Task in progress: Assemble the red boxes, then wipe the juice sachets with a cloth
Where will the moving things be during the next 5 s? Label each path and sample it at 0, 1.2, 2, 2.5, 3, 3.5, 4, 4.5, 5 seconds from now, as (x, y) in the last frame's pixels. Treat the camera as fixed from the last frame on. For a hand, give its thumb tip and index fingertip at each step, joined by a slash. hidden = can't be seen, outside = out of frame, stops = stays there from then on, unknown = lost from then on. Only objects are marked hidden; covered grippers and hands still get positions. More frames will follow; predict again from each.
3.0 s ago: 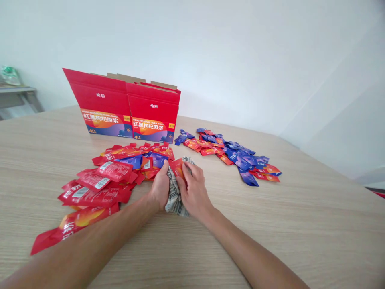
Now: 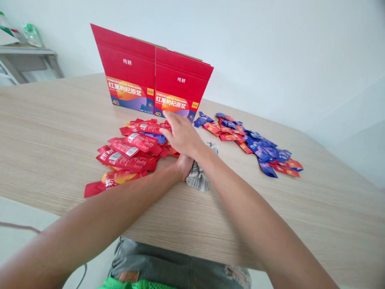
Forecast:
grey striped cloth: (200, 173) (201, 163) (198, 167) (198, 151) (197, 170) (200, 146) (199, 173) (199, 158) (198, 153)
blue juice sachet: (267, 169) (258, 157) (204, 143) (202, 154) (204, 147) (196, 155) (209, 150) (199, 149) (204, 158)
left hand: (194, 139)/(205, 140) (195, 140)/(211, 141) (193, 139)/(205, 139) (187, 134)/(203, 138) (193, 139)/(209, 141) (191, 131)/(202, 139) (197, 138)/(213, 139) (189, 136)/(202, 138) (191, 134)/(206, 135)
right hand: (166, 129)/(161, 115) (255, 166)/(260, 158) (201, 149)/(201, 137) (198, 162)/(192, 144) (204, 154)/(200, 142) (193, 166)/(187, 152) (211, 151)/(213, 139) (193, 160)/(193, 145) (200, 163)/(190, 150)

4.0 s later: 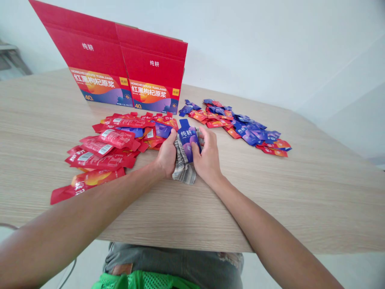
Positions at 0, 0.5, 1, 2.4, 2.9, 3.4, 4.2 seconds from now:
grey striped cloth: (183, 165) (182, 149) (180, 144) hidden hidden (186, 160) (188, 156)
blue juice sachet: (188, 140) (177, 140) (179, 148) (119, 110) (112, 125) stops
left hand: (177, 129)/(195, 128) (169, 127)/(183, 128) (170, 125)/(187, 124) unknown
right hand: (193, 141)/(194, 127) (174, 152)/(174, 136) (179, 155)/(168, 142) (125, 114)/(115, 110) (121, 130)/(113, 126) (181, 119)/(179, 102) unknown

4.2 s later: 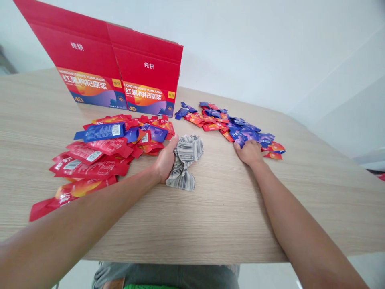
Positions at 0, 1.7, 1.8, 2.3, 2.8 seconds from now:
grey striped cloth: (184, 161) (176, 164) (177, 161) (177, 168) (178, 144)
blue juice sachet: hidden (181, 152) (193, 144) (181, 138) (173, 155)
left hand: (179, 136)/(195, 136) (169, 131)/(185, 134) (172, 132)/(188, 133) (176, 134)/(184, 136) (163, 129)/(177, 134)

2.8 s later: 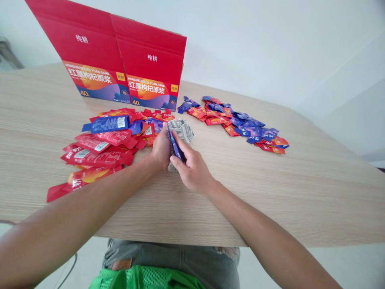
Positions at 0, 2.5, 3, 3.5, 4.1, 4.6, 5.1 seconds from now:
grey striped cloth: (180, 136) hidden hidden (182, 162) (184, 150) stops
blue juice sachet: (176, 145) (146, 120) (110, 124) (119, 120) stops
blue juice sachet: hidden hidden hidden hidden (244, 130) (239, 131) (233, 136)
right hand: (168, 156)/(168, 127) (144, 125)/(129, 113) (120, 125)/(112, 124) (156, 116)/(151, 95) (239, 132)/(250, 129) (238, 131)/(243, 129) (227, 139)/(234, 133)

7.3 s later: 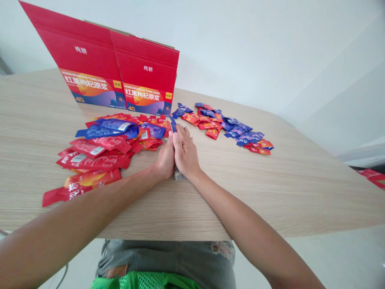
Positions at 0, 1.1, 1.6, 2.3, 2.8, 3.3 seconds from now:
grey striped cloth: hidden (183, 172) (178, 143) (164, 153) (174, 162) (172, 141)
blue juice sachet: (174, 126) hidden hidden (174, 143) (173, 133) (169, 144)
right hand: (172, 132)/(171, 125) (187, 129)/(186, 121) (171, 138)/(167, 128) (171, 143)/(175, 118) (168, 145)/(168, 129) (165, 153)/(158, 133)

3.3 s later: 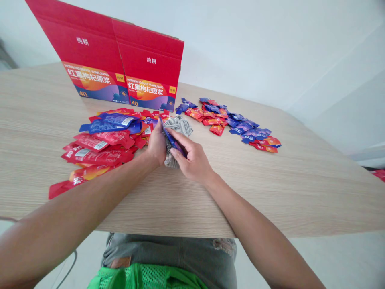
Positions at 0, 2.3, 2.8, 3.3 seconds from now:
grey striped cloth: (176, 136) hidden (182, 155) (184, 150)
blue juice sachet: (172, 140) (111, 100) (130, 115) (149, 119)
right hand: (168, 148)/(161, 128) (125, 105)/(112, 103) (136, 117)/(136, 118) (207, 131)/(224, 121)

